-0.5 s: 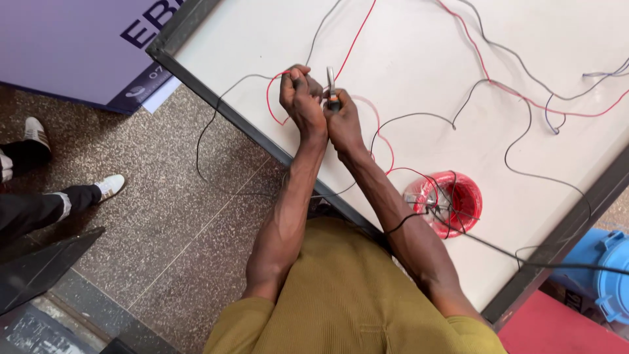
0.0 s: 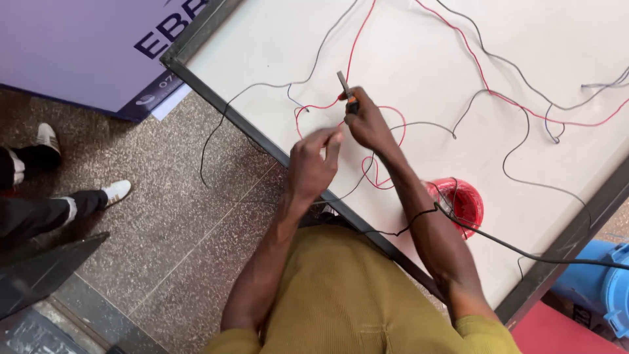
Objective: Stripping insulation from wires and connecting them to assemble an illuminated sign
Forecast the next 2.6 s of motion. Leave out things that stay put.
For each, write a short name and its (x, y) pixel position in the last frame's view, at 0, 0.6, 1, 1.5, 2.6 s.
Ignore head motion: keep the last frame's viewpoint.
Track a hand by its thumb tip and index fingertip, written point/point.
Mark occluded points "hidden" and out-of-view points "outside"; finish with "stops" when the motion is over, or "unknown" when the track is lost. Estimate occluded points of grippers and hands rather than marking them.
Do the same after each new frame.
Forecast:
pliers with grey and orange handles: (349, 95) (343, 96) (367, 102) (390, 107) (390, 107)
long red wire: (337, 100) (325, 96) (303, 86) (306, 81) (338, 93)
short thin blue and white lead wire: (299, 104) (299, 104) (299, 104) (293, 109) (285, 76)
left hand: (341, 132)/(343, 132) (322, 101)/(330, 99) (297, 91)/(305, 90) (305, 83)/(310, 79) (331, 97)/(335, 94)
right hand: (351, 120)/(341, 98) (363, 108)/(348, 87) (375, 121)/(374, 86) (329, 91)/(330, 88) (343, 93)/(343, 87)

